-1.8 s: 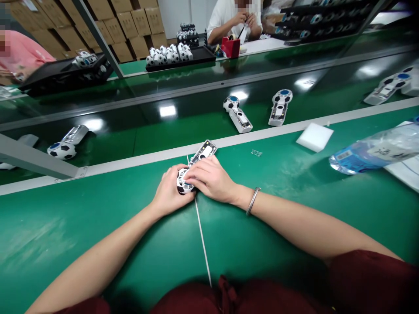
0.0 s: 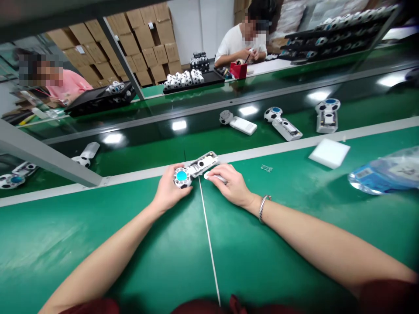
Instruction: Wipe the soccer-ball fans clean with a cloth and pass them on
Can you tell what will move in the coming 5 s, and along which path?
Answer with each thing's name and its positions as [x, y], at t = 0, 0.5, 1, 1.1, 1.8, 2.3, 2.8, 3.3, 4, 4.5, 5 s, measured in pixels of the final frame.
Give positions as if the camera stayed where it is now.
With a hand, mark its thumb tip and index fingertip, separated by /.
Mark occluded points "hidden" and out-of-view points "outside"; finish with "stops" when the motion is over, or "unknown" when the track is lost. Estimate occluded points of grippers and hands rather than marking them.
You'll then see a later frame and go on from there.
soccer-ball fan: [194, 169] [215, 181] [212, 178] [211, 167] [349, 107] stops
soccer-ball fan: [86, 155] [86, 155] [86, 155] [86, 155] [112, 149] [191, 173] [206, 178] [206, 180] [281, 116] stops
soccer-ball fan: [16, 175] [16, 175] [16, 175] [16, 175] [16, 175] [16, 175] [16, 175] [16, 175] [16, 175] [91, 150] [150, 154]
small white cloth: [209, 175] [200, 183] [207, 179] [206, 175] [207, 175] [210, 175] [197, 192] [200, 188] [210, 177] stops
left hand: [189, 186]/[182, 168] [206, 198]/[204, 179] [199, 188]/[204, 170] [196, 172]/[205, 158] [122, 162]/[123, 159] [191, 194]/[186, 173] [206, 205]/[202, 182] [205, 205]/[202, 182] [174, 150]/[178, 132] [113, 161]/[95, 154] [158, 163]/[157, 160]
right hand: [210, 178]/[208, 178] [203, 187]/[201, 188] [207, 181]/[205, 180] [209, 179]/[207, 179] [210, 179]/[207, 179] [213, 177]/[210, 176] [201, 194]/[199, 194] [202, 190]/[201, 190] [212, 181]/[210, 180] stops

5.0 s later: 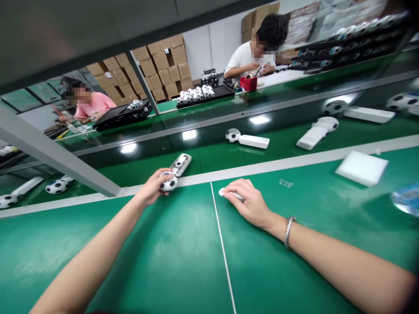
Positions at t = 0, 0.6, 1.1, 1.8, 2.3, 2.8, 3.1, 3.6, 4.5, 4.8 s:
soccer-ball fan: [174, 173] [224, 196] [231, 201] [231, 202] [257, 188] [275, 155] stops
soccer-ball fan: [59, 184] [59, 184] [59, 184] [59, 184] [59, 184] [59, 184] [59, 184] [114, 161] [230, 191] [230, 192]
small white cloth: [224, 192] [225, 188] [213, 209] [224, 195] [221, 195] [223, 190] [220, 193] [220, 193] [214, 197] [217, 203]
left hand: [172, 175]/[172, 171] [211, 211]/[207, 188] [221, 219]/[216, 196] [222, 220]/[216, 195] [207, 196]/[205, 179] [212, 162]/[208, 148] [156, 165]/[141, 155] [132, 159]/[127, 156] [219, 207]/[216, 188] [220, 208]/[216, 189]
right hand: [226, 195]/[223, 195] [227, 191]/[226, 191] [216, 208]/[214, 208] [226, 197]/[224, 196] [222, 195]/[221, 194] [223, 194]/[222, 193] [225, 196]/[222, 195] [223, 195]/[220, 195] [217, 200]/[215, 200] [219, 202]/[217, 202]

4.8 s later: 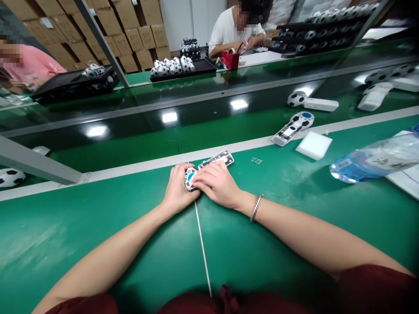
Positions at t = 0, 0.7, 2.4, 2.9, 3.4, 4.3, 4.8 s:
soccer-ball fan: [206, 170] [206, 147] [265, 116] stops
soccer-ball fan: [16, 174] [16, 174] hidden [200, 162] [193, 172] hidden hidden
small white cloth: [193, 181] [203, 164] [206, 157] [219, 150] [203, 166] [246, 183] [268, 191]
left hand: [196, 187]/[193, 169] [189, 152]/[194, 132] unknown
right hand: [194, 181]/[193, 181] [204, 166]/[202, 166] [206, 159]/[207, 160] [218, 150]/[217, 150] [203, 170]/[201, 169] unknown

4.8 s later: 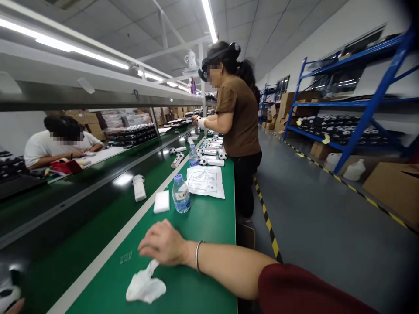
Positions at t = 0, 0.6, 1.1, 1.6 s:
small clear plastic bottle with blue label: [181, 194] [181, 194] [181, 204] [197, 242]
blue bottle cap: [178, 178] [178, 178] [180, 184] [201, 211]
right hand: [137, 261]/[141, 251] [175, 189]/[176, 181] [171, 189]/[184, 184] [195, 224]/[205, 216]

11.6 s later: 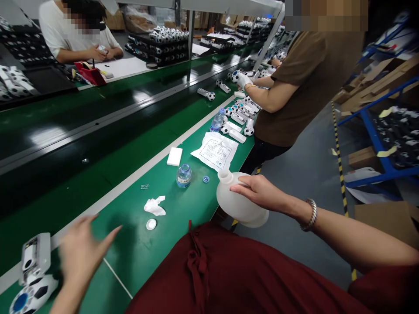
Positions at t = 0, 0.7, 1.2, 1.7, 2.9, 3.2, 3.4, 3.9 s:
small clear plastic bottle with blue label: [184, 176] [195, 187] [198, 200] [197, 199] [196, 194] stops
large translucent white jug: [241, 201] [257, 213] [271, 219] [275, 214] [279, 203] stops
left hand: [122, 228]/[103, 217] [197, 195]/[193, 176] [197, 209]/[194, 188] [195, 208]/[192, 188] [194, 204]/[190, 185] stops
right hand: [231, 187]/[249, 194] [238, 200]/[259, 205] [237, 211]/[255, 213] [233, 210]/[249, 209] [228, 202]/[250, 201] [229, 202]/[250, 200] [228, 201]/[249, 199] [225, 201]/[246, 198]

